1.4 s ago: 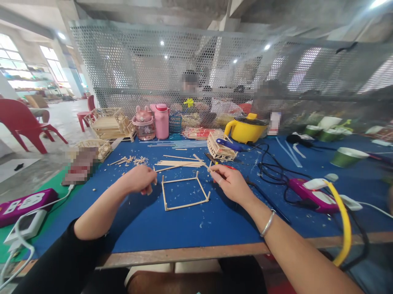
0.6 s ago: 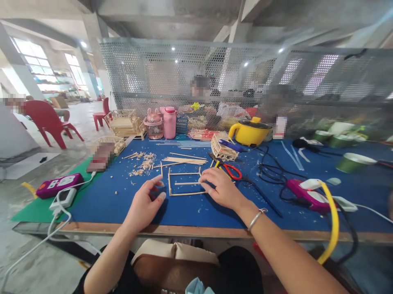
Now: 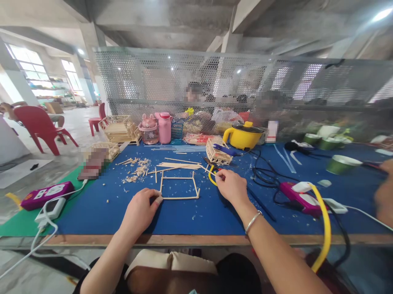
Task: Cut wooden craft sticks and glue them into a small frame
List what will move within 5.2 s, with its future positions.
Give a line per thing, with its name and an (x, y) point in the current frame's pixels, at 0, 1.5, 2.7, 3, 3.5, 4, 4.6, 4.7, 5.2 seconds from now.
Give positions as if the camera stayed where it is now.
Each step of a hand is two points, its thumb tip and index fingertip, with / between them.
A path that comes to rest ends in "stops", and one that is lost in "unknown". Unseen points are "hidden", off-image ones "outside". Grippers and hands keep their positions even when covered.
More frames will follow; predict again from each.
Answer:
long thin wooden stick: (209, 171) (194, 173) (201, 180) stops
short wooden stick piece: hidden hidden hidden hidden (196, 185) (197, 203) hidden hidden hidden
left hand: (159, 197)/(161, 198) (144, 184)/(150, 177) (144, 172)/(145, 174) (142, 163)/(141, 167) (196, 188)/(195, 193) (193, 209)/(194, 204) (194, 208)/(195, 208) stops
right hand: (218, 177)/(215, 178) (203, 178)/(190, 178) (208, 167)/(206, 169) (206, 164)/(205, 165) (197, 187)/(194, 185) (201, 199)/(197, 200) (198, 202)/(191, 200) (200, 203)/(192, 199) (198, 203)/(193, 204)

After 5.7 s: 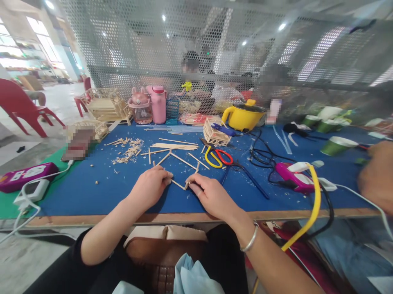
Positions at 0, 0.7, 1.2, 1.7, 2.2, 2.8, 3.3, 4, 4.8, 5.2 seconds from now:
short wooden stick piece: hidden (201, 171) (197, 178) (186, 182) (172, 180) (197, 180) (201, 173) (205, 165) hidden hidden
left hand: (168, 178)/(174, 178) (175, 190)/(171, 167) (167, 185)/(164, 173) (165, 183)/(166, 180) (166, 182)/(166, 177) (162, 180)/(164, 177) (175, 189)/(179, 184) (155, 180)/(162, 185) (164, 186)/(166, 183) (165, 184)/(167, 183)
right hand: (191, 183)/(186, 186) (205, 170)/(203, 173) (196, 176)/(195, 176) (184, 183)/(185, 182) (175, 178)/(172, 179) (199, 179)/(197, 179) (194, 163)/(192, 167) (206, 162)/(205, 164) (168, 179)/(166, 182) (167, 182)/(163, 183)

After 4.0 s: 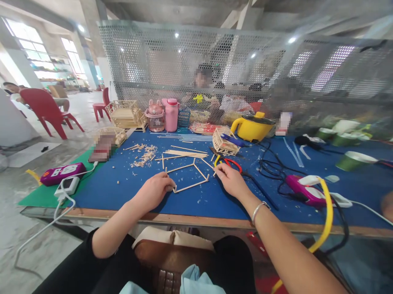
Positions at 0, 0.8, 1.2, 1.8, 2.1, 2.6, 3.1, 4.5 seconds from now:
short wooden stick piece: (215, 173) hidden hidden hidden hidden hidden hidden (189, 179)
left hand: (169, 184)/(175, 190) (177, 190)/(179, 188) (178, 189)/(179, 188) (178, 189)/(180, 188) (179, 189)/(180, 188) (178, 188)/(179, 188) (172, 189)/(178, 182) (158, 173)/(163, 168)
right hand: (216, 170)/(215, 173) (182, 184)/(179, 187) (180, 187)/(177, 187) (189, 185)/(182, 181) (194, 182)/(194, 186) (184, 186)/(179, 183) (180, 185)/(178, 185) (190, 177)/(189, 168)

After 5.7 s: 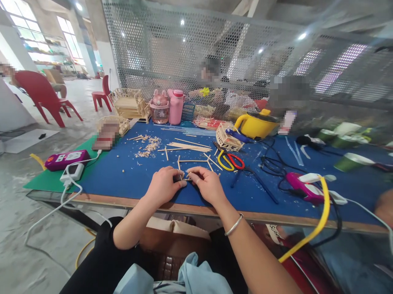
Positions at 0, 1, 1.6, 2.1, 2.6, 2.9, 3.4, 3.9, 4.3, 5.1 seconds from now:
short wooden stick piece: (187, 178) (187, 175) hidden hidden (193, 166) stops
left hand: (185, 181)/(184, 176) (183, 179)/(184, 179) (183, 179)/(184, 179) (183, 179)/(184, 179) (182, 183)/(184, 177) (178, 181)/(180, 179) (147, 132)/(146, 130) (144, 135)/(142, 132) (149, 138)/(148, 136) (164, 145)/(164, 143)
right hand: (190, 174)/(186, 173) (190, 174)/(188, 168) (187, 177)/(183, 172) (194, 165)/(187, 159) (185, 177)/(181, 177) (186, 177)/(182, 177) stops

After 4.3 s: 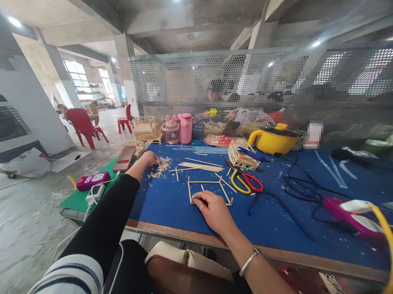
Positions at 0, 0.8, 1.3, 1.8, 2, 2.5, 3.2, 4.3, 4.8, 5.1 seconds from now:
short wooden stick piece: hidden hidden hidden (175, 163) (174, 161) (163, 153) (173, 157) (179, 166) (188, 176) (182, 187)
left hand: (160, 159)/(160, 157) (175, 165)/(174, 163) (175, 162)/(174, 157) (173, 167)/(175, 166) (171, 164)/(174, 167) (161, 156)/(163, 155) (172, 161)/(174, 158) (183, 169)/(185, 164) (187, 185)/(188, 185) (179, 190)/(178, 191)
right hand: (196, 199)/(191, 202) (197, 199)/(193, 201) (202, 194)/(200, 196) (204, 191)/(201, 193) (202, 172)/(199, 174) (176, 168)/(174, 167) (181, 164)/(177, 159) (182, 164)/(184, 161) (196, 178)/(197, 182) (200, 193)/(198, 196)

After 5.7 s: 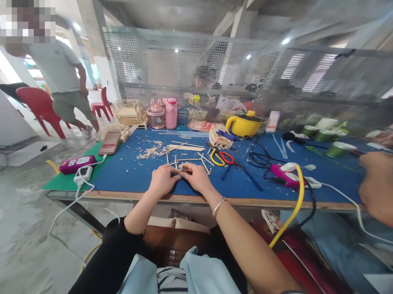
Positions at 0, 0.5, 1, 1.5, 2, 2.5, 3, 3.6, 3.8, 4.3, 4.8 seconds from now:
left hand: (180, 176)/(181, 173) (178, 177)/(181, 173) (179, 176)/(180, 173) (179, 174)/(179, 173) (179, 174)/(179, 173) (179, 172)/(181, 170) (179, 171)/(181, 169) (181, 168)/(184, 167) (181, 169)/(183, 167) (177, 172)/(179, 165) (177, 173)/(179, 172)

